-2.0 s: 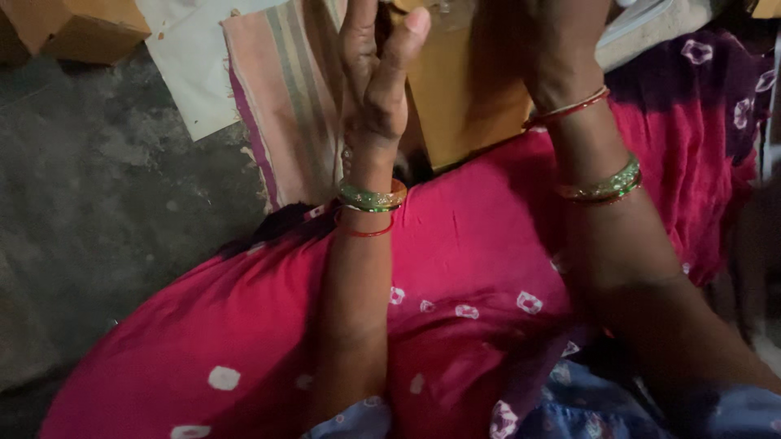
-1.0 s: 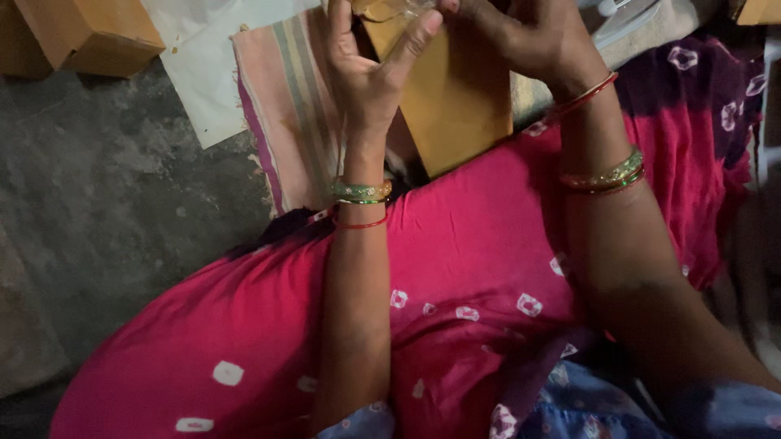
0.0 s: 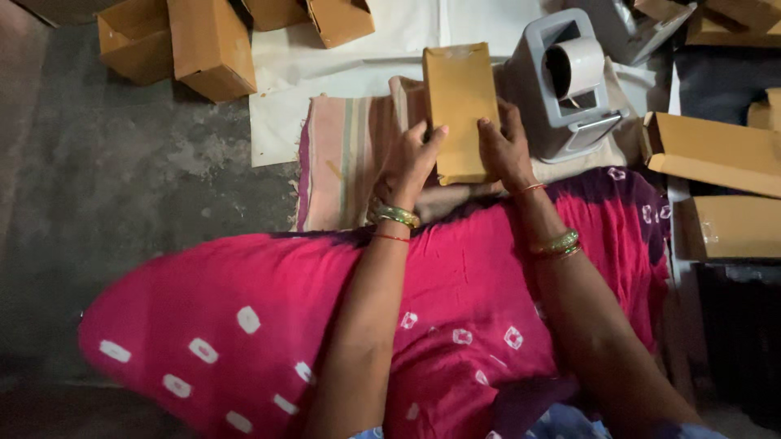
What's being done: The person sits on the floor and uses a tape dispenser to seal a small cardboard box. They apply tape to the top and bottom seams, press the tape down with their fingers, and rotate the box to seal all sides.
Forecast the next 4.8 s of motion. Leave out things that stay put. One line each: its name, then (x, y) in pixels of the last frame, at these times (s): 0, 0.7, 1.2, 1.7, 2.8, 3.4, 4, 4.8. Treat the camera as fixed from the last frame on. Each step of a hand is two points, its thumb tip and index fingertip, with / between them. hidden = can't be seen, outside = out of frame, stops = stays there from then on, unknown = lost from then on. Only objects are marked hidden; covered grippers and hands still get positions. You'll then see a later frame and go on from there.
small brown cardboard box: (463, 113) (477, 108) (491, 112) (485, 111) (471, 116) (474, 122) stops
left hand: (444, 126)/(441, 128) (413, 99)/(417, 97) (456, 97)/(441, 67) (452, 89)/(460, 88) (453, 102)/(448, 95) (466, 109)/(462, 97) (469, 110)/(463, 98) (464, 105)/(458, 93)
right hand: (484, 120)/(489, 100) (496, 122)/(507, 76) (509, 99)/(530, 65) (515, 87)/(517, 75) (502, 101)/(493, 95) (490, 94)/(505, 89) (491, 101)/(498, 92) (609, 70)/(620, 51)

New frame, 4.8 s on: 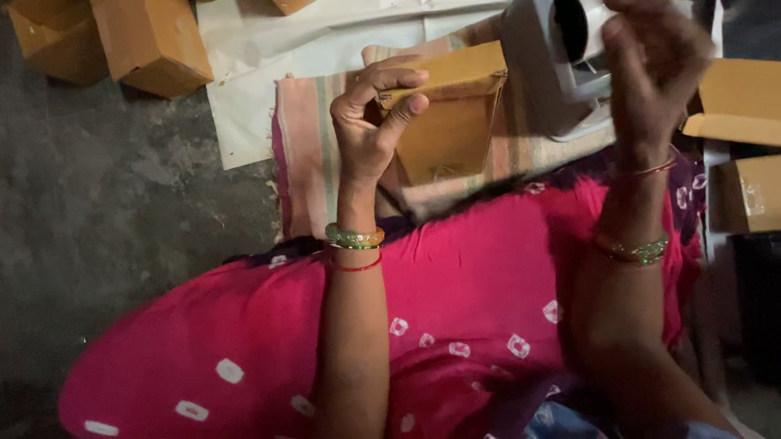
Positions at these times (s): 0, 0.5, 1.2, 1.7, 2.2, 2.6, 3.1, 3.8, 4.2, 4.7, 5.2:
strip of clear tape: hidden hidden (640, 89) (623, 112) (630, 105) (664, 105) (474, 108) (453, 97) hidden hidden hidden
left hand: (425, 99)/(417, 83) (424, 101)/(416, 82) (423, 101)/(414, 84) (422, 98)/(414, 81) (424, 99)/(417, 83) (428, 96)/(421, 76) (428, 96)/(428, 75) (432, 101)/(432, 79) (440, 101)/(438, 72) (443, 92)/(444, 72) (451, 105)/(441, 78)
right hand: (618, 45)/(633, 17) (635, 77)/(627, 64) (675, 85)/(655, 103) (636, 114)/(641, 120) (634, 111)/(639, 114) (680, 125)/(692, 120) (479, 126)/(483, 116) (464, 111)/(602, 36) (486, 57)/(521, 27) (470, 82)/(477, 66) (474, 95)/(482, 75)

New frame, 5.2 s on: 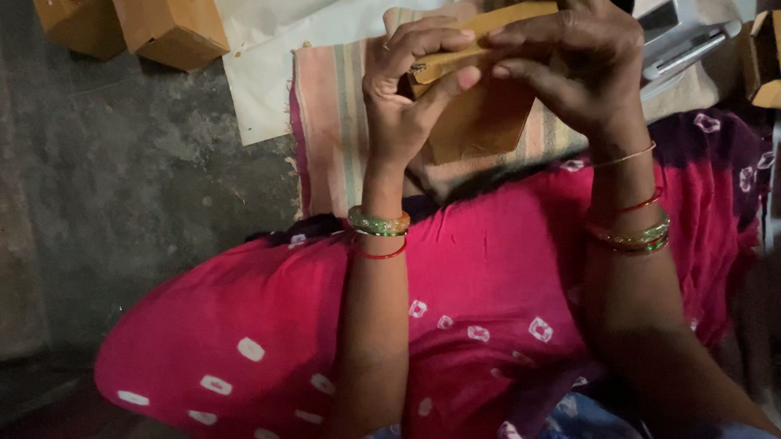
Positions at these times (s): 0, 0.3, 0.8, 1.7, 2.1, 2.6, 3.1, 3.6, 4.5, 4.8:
small brown cardboard box: (480, 85) (484, 80) (445, 36) (444, 73) (449, 71) (450, 74) (454, 69) (468, 75) (441, 66) (463, 55)
left hand: (473, 73)/(462, 43) (449, 64)/(455, 43) (353, 53)/(331, 8) (385, 72)/(390, 70) (378, 71)/(379, 63) (393, 68)/(394, 62) (397, 67)/(399, 63) (385, 63)/(390, 60) (399, 76)/(383, 46) (381, 99)/(407, 73)
right hand: (500, 61)/(509, 38) (527, 46)/(536, 10) (467, 88)/(478, 13) (511, 51)/(535, 10) (427, 97)/(453, 43) (449, 67)/(476, 1) (448, 45)/outside (431, 39)/outside (481, 51)/outside (559, 37)/(564, 43)

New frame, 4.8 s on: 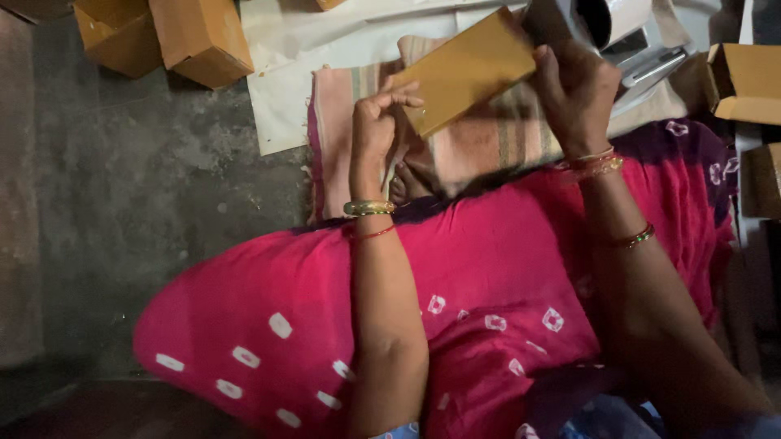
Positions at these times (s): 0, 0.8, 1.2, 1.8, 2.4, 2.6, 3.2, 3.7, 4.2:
small brown cardboard box: (464, 71) (460, 78) (473, 92) (479, 99) (469, 103) (469, 112) (463, 62) (442, 73) (475, 127)
left hand: (393, 114)/(415, 90) (462, 62)/(418, 30) (476, 80)/(450, 40) (494, 79)/(453, 31) (405, 104)/(388, 116) (403, 92)/(397, 86) (406, 113)/(391, 96) (432, 113)/(411, 103) (412, 126)/(398, 134)
right hand: (543, 49)/(547, 55) (438, 43)/outside (461, 64)/(497, 25) (471, 87)/(472, 46) (459, 100)/(478, 65) (457, 99)/(470, 63) (367, 109)/(354, 74) (479, 25)/(484, 20) (497, 100)/(503, 73)

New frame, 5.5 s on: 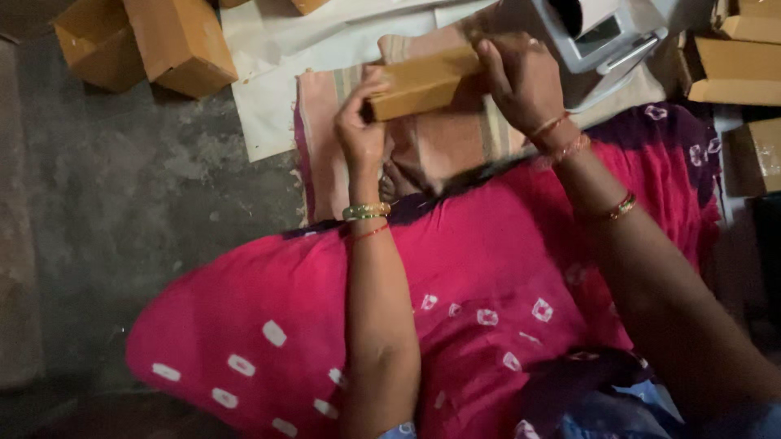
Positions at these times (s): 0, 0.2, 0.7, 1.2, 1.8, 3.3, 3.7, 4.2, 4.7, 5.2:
small brown cardboard box: (433, 82) (456, 97) (448, 103) (455, 107) (456, 98) (449, 100) (451, 98) (446, 106) (447, 86) (451, 109)
left hand: (393, 106)/(387, 90) (381, 119)/(396, 96) (446, 85)/(381, 57) (447, 80)/(401, 38) (443, 85)/(386, 67) (390, 137)/(374, 88) (445, 100)/(406, 69) (411, 93)/(368, 88) (345, 93)/(360, 72) (411, 107)/(379, 99)
right hand: (484, 56)/(487, 59) (475, 87)/(478, 76) (445, 80)/(451, 32) (441, 80)/(449, 42) (457, 101)/(480, 43) (491, 101)/(487, 86) (437, 132)/(432, 82) (466, 96)/(506, 47) (555, 53)/(535, 36) (440, 121)/(452, 70)

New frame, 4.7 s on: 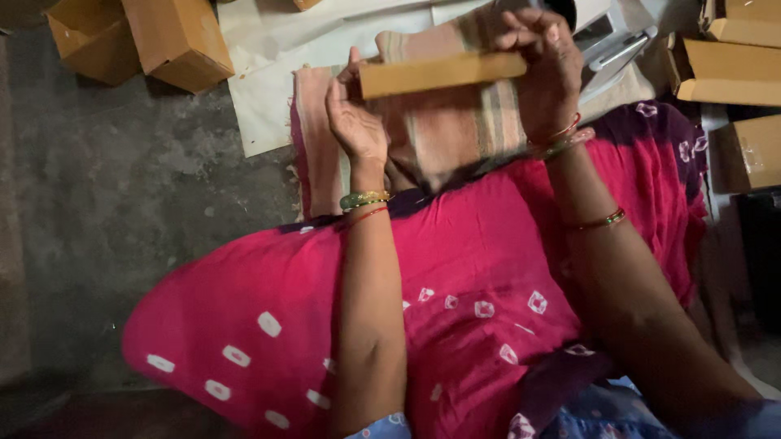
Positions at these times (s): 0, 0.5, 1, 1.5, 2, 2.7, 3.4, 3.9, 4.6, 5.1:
small brown cardboard box: (442, 76) (445, 102) (438, 114) hidden hidden hidden hidden hidden hidden hidden
long brown cardboard box with open flap: (729, 71) (729, 71) (729, 71) (729, 71) (748, 71) (395, 66) (422, 64) (363, 80) (442, 62) (461, 107)
left hand: (342, 82)/(356, 63) (407, 99)/(375, 92) (365, 79)/(363, 62) (408, 92)/(403, 83) (420, 102)/(410, 93) (391, 100)/(398, 71) (414, 79)/(389, 54) (325, 98)/(340, 81) (279, 118)/(318, 72) (413, 87)/(388, 59)
right hand: (546, 43)/(527, 27) (435, 112)/(447, 62) (479, 117)/(477, 81) (719, 53)/(711, 50) (708, 75)/(690, 80) (456, 94)/(442, 85) (435, 141)/(459, 57) (484, 70)/(462, 57) (540, 50)/(539, 47) (467, 70)/(478, 45)

